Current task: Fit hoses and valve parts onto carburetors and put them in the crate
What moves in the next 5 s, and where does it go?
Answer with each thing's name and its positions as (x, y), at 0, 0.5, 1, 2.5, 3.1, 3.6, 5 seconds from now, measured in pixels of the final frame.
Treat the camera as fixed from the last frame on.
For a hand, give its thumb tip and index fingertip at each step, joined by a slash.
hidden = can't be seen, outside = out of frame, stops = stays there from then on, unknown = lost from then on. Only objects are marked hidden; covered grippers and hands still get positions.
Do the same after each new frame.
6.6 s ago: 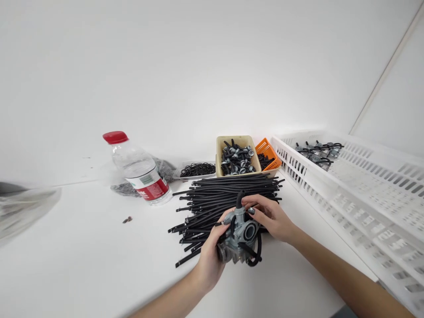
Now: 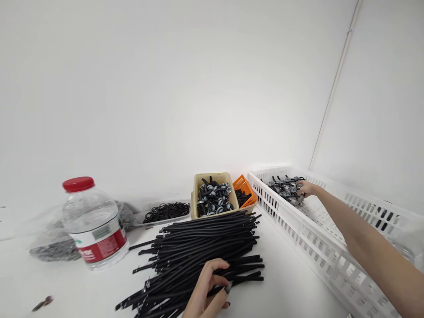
grey metal carburetor body: hidden outside outside outside outside outside (212, 218)
metal valve cap with black rubber elbow: hidden hidden hidden (241, 205) (232, 208) (226, 222) (230, 178)
right hand: (294, 189)/(295, 185) (294, 173)/(296, 171) (211, 198)/(212, 196) (229, 188)/(239, 197) (235, 200)/(232, 201) (236, 211)/(229, 214) (231, 179)/(220, 183)

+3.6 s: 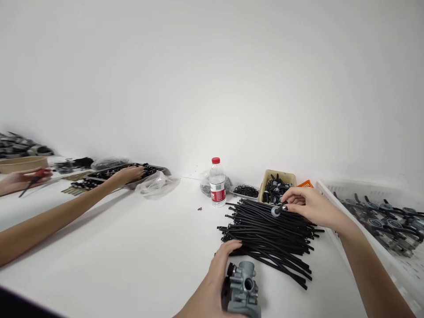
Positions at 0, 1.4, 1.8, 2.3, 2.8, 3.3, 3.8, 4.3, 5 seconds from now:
grey metal carburetor body: (243, 287) (264, 196) (263, 199) (260, 199) stops
metal valve cap with black rubber elbow: (278, 210) (283, 172) (283, 174) (283, 174) (282, 176) stops
left hand: (249, 314)/(242, 247) (278, 197)/(271, 187) (275, 201)/(268, 190) stops
right hand: (288, 205)/(281, 205) (282, 173)/(276, 175) (280, 175)/(273, 178) (281, 173)/(276, 178) (278, 174)/(274, 181) (279, 176)/(275, 184) (279, 175)/(272, 181) (282, 179)/(276, 180) (284, 177)/(277, 180)

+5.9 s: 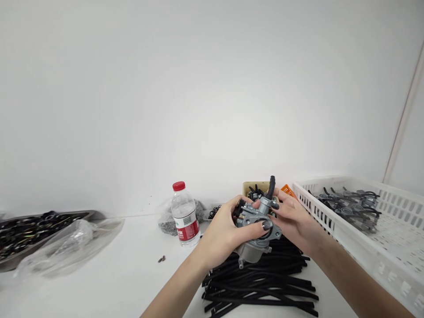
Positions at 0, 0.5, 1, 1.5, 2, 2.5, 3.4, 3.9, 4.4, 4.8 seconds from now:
metal valve cap with black rubber elbow: (270, 193) (274, 195) (273, 195) (273, 196) (275, 199) (272, 196) (273, 197) (274, 197) (276, 197) (277, 200)
left hand: (267, 225)/(256, 212) (270, 227)/(266, 206) (271, 230)/(262, 211) (268, 230)/(261, 210) (269, 230)/(261, 209) (267, 227)/(260, 206) (269, 228)/(262, 206) (268, 229)/(262, 208) (270, 228)/(262, 210) (271, 232)/(260, 212)
right hand: (271, 202)/(268, 196) (273, 203)/(266, 204) (270, 206)/(266, 201) (273, 202)/(263, 196) (271, 205)/(262, 207) (270, 203)/(263, 204) (270, 206)/(265, 201) (273, 204)/(264, 201) (278, 194)/(267, 190) (269, 196)/(270, 198)

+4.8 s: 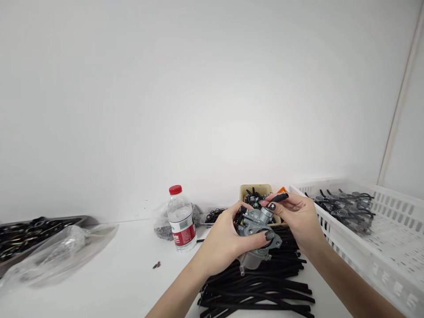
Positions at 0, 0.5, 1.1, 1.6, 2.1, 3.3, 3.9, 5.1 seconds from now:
grey metal carburetor body: (255, 238) (256, 237) (242, 216) (162, 187) (160, 185) (155, 193) (184, 195) (216, 206)
metal valve cap with black rubber elbow: (272, 204) (273, 202) (237, 175) (118, 172) (111, 174) (105, 170) (151, 168) (212, 167)
long black rubber hose: hidden hidden hidden hidden hidden (264, 286) (325, 181) (296, 211)
left hand: (267, 236)/(257, 216) (268, 236)/(259, 216) (246, 200)/(239, 194) (131, 174)/(157, 169) (113, 183)/(156, 167) (114, 173)/(153, 172) (160, 173)/(182, 176) (222, 184)/(216, 181)
right hand: (265, 200)/(266, 202) (265, 202)/(267, 200) (276, 198)/(264, 186) (252, 223)/(246, 224) (252, 240)/(249, 243) (245, 266)/(250, 267) (273, 192)/(271, 188) (252, 214)/(254, 223)

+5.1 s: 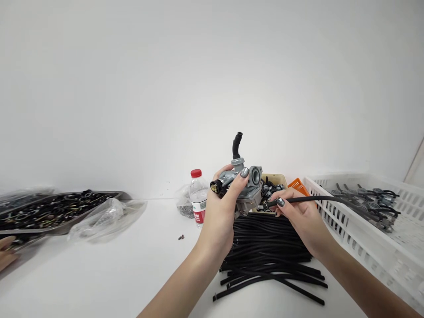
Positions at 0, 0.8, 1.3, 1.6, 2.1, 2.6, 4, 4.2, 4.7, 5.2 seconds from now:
grey metal carburetor body: (240, 188) (237, 186) (238, 188) (237, 187) (246, 191) (258, 200) (262, 205) (254, 196) (247, 190) (253, 193)
metal valve cap with black rubber elbow: (237, 150) (237, 149) (242, 152) (243, 151) (242, 152) (254, 160) (263, 164) (249, 161) (248, 161) (255, 167)
long black rubber hose: (321, 199) (326, 224) (333, 232) (335, 235) (316, 197) (284, 183) (238, 177) (256, 197) (257, 194) (263, 197)
left hand: (247, 166)/(238, 165) (251, 169)/(235, 164) (255, 172)/(235, 168) (256, 175)/(233, 167) (257, 171)/(243, 172) (262, 178)/(259, 180) (247, 176)/(258, 187) (248, 177)/(252, 181) (251, 180)/(235, 170) (256, 186)/(242, 174)
right hand: (276, 198)/(275, 207) (271, 206)/(280, 218) (268, 204)/(279, 218) (268, 207)/(280, 222) (276, 198)/(276, 204) (278, 198)/(286, 174) (281, 207)/(279, 168) (277, 195)/(279, 175) (276, 207)/(269, 208) (286, 207)/(276, 212)

